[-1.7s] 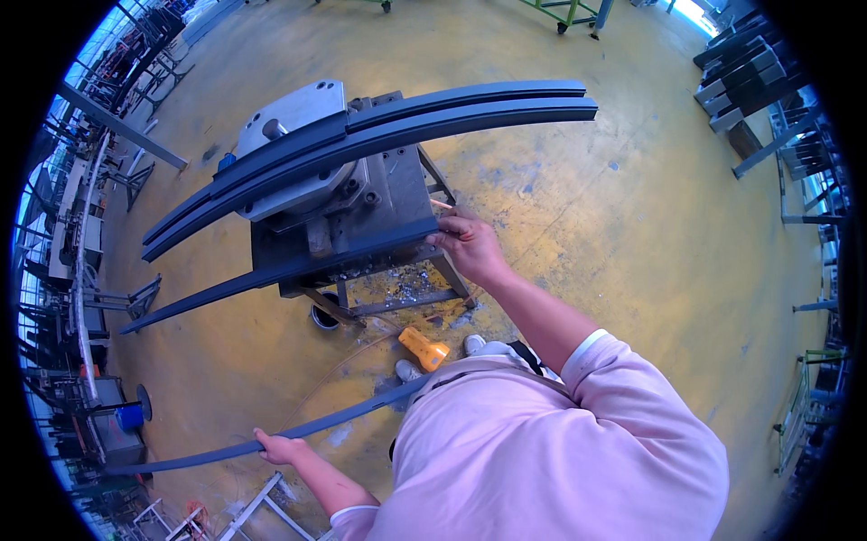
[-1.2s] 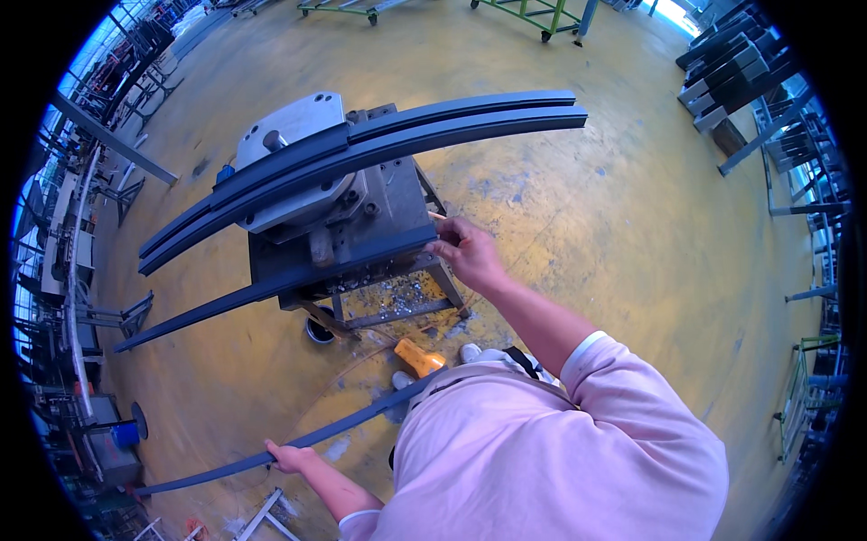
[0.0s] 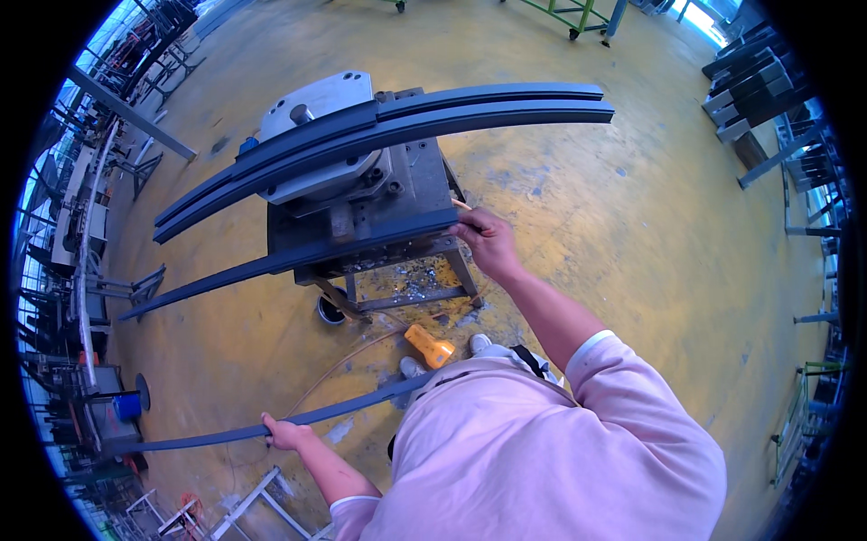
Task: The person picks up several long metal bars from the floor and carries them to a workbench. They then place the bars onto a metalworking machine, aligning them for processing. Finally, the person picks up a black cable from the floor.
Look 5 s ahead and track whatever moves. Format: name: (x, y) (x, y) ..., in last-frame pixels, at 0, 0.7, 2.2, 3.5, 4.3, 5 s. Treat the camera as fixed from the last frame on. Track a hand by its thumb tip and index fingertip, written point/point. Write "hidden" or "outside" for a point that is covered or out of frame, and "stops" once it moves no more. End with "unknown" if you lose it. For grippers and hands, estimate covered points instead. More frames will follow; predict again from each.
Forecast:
long dark metal bar: (291, 258) (289, 254) (262, 266) (147, 340) (193, 218) (357, 81)
long dark metal bar: (291, 422) (272, 428) (208, 339) (154, 279) (200, 212) (357, 78)
left hand: (260, 413)/(264, 423) (238, 418)/(243, 425) (197, 332)/(214, 322) (156, 344)/(162, 319) (200, 222)/(246, 201) (336, 373)/(341, 364)
right hand: (451, 229)/(453, 222) (460, 221)/(461, 213) (330, 366)/(330, 351) (291, 361)/(297, 321) (430, 271)/(392, 185) (391, 71)/(398, 64)

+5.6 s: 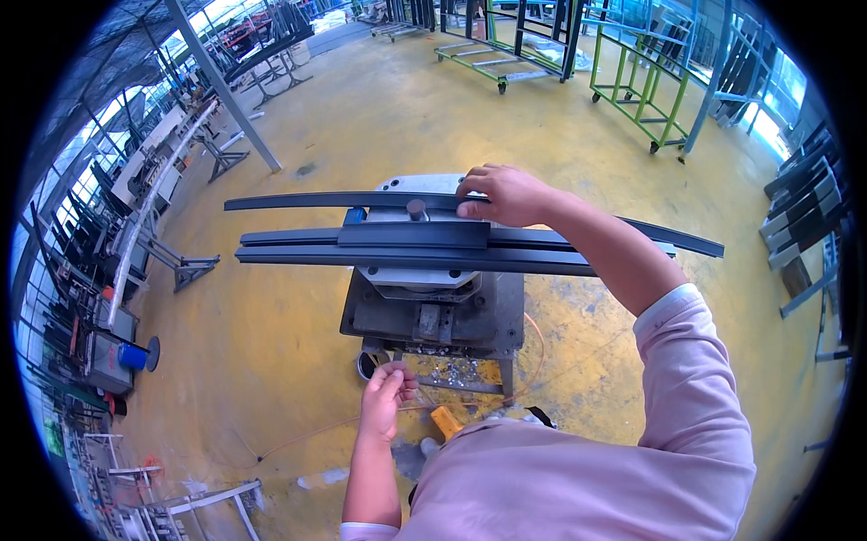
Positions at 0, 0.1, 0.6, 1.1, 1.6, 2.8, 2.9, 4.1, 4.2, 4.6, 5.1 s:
short dark metal bar: (413, 235) (408, 238) (415, 238) (418, 210) (407, 385) (511, 343) (504, 342) (438, 339) stops
short dark metal bar: (413, 229) (408, 231) (414, 231) (417, 203) (429, 366) (455, 361) (451, 361) (416, 371) stops
left hand: (399, 372)/(403, 366) (407, 367)/(413, 360) (406, 370)/(412, 364) (413, 276)/(419, 267) (375, 369)/(389, 350) (458, 344)/(452, 344) (453, 344)/(448, 344) (403, 352)/(397, 345) stops
right hand: (463, 211)/(465, 195) (452, 242)/(456, 217) (459, 248)/(459, 222) (481, 231)/(475, 203) (494, 389)/(484, 375) (555, 342)/(545, 337) (547, 342)/(538, 335) (508, 353)/(510, 334) stops

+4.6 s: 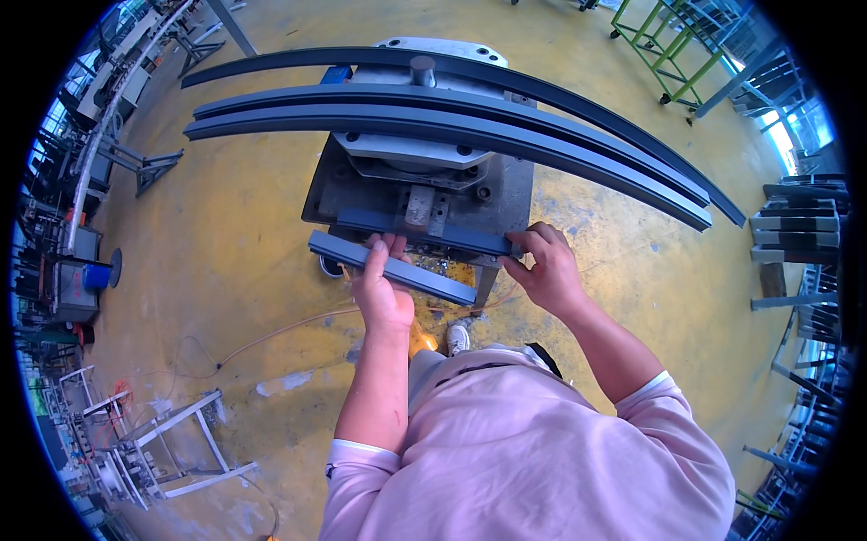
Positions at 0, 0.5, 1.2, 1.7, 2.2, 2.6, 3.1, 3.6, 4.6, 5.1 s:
short dark metal bar: (427, 231) (428, 233) (426, 231) (418, 228) (527, 253) (427, 300) (387, 291) (452, 297) (423, 291) (424, 291)
short dark metal bar: (393, 268) (392, 266) (393, 265) (395, 272) (422, 311) (431, 291) (514, 297) (505, 251) (423, 235) (427, 232)
left hand: (382, 243)/(376, 234) (383, 243)/(378, 234) (383, 241)/(379, 233) (383, 246)/(382, 239) (411, 292)/(415, 261) (438, 281)/(419, 269) (354, 263)/(355, 272) (477, 283)/(446, 250) (439, 274)/(409, 239) (441, 276)/(410, 238)
right hand: (507, 262)/(514, 240) (510, 259)/(513, 236) (512, 259)/(515, 238) (464, 253)/(463, 219) (569, 302)/(574, 279) (483, 347)/(478, 313) (569, 324)/(565, 296) (563, 277)/(556, 251) (489, 263)/(493, 230) (504, 262)/(513, 235)

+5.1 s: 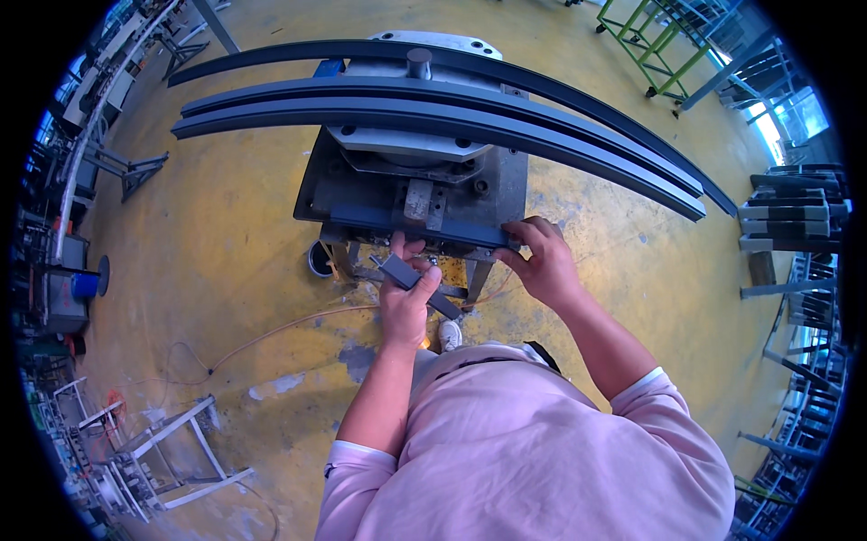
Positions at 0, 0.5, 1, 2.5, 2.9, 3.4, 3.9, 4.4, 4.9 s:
short dark metal bar: (421, 287) (423, 287) (425, 286) (417, 134) (450, 45) (441, 44) (437, 45) (430, 56) (441, 56)
short dark metal bar: (423, 227) (421, 228) (419, 232) (418, 119) (450, 39) (441, 38) (437, 40) (430, 52) (440, 51)
left hand: (439, 271)/(405, 234) (441, 271)/(405, 234) (439, 270)/(403, 236) (412, 223)/(401, 185) (374, 323)/(376, 311) (368, 348)/(370, 339) (373, 347)/(374, 341) (378, 347)/(379, 341) (382, 337)/(383, 331)
right hand: (501, 255)/(509, 228) (498, 253)/(506, 227) (482, 255)/(485, 221) (500, 174)/(490, 121) (468, 56)/(463, 38) (455, 41)/(441, 43) (454, 44)/(442, 46) (456, 64)/(444, 49) (500, 155)/(490, 113)

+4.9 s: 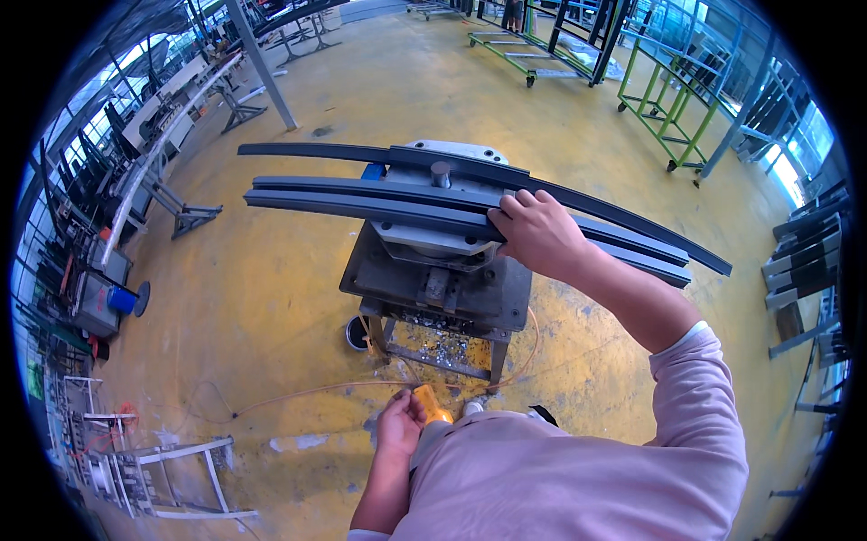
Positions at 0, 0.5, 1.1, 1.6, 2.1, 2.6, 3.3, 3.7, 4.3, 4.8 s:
medium-length dark metal bar: (467, 220) (476, 225) (476, 315) (600, 354) (592, 334) (545, 324) (522, 316) (526, 320) (547, 329) (446, 310)
left hand: (404, 397)/(406, 392) (419, 358)/(420, 352) (354, 304)/(362, 289) (480, 328)/(487, 335) (469, 310)/(479, 321) (398, 296)/(410, 306) (384, 287)/(396, 301) (376, 289)/(386, 305) (361, 280)/(370, 292) (295, 258)/(303, 266)
right hand: (505, 248)/(498, 213) (521, 249)/(524, 224) (572, 341)/(572, 314) (693, 377)/(696, 357) (688, 358)/(691, 336) (647, 352)/(648, 328) (638, 349)/(637, 326) (636, 355)/(644, 325) (713, 367)/(717, 357) (610, 348)/(617, 341)

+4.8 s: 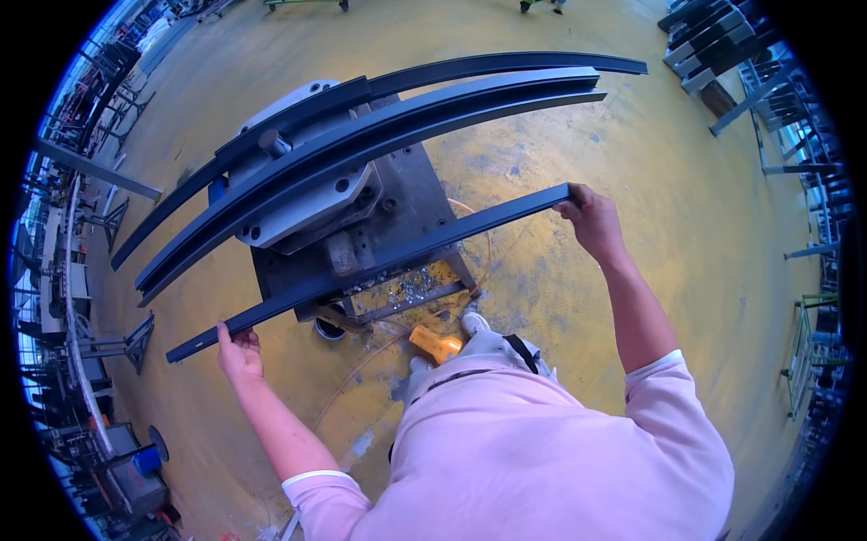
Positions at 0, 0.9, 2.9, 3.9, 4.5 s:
medium-length dark metal bar: (373, 268) (299, 281) (256, 95) (306, 105) (306, 105)
medium-length dark metal bar: (345, 149) (345, 149) (345, 149) (332, 167) (430, 253)
left hand: (218, 322)/(230, 322) (185, 327)/(196, 325) (230, 274)/(231, 262) (316, 319)/(314, 311) (256, 337)/(265, 321)
right hand: (559, 202)/(562, 190) (468, 228)/(464, 225) (320, 89)/(320, 61) (347, 137)/(341, 114) (530, 215)/(525, 196)

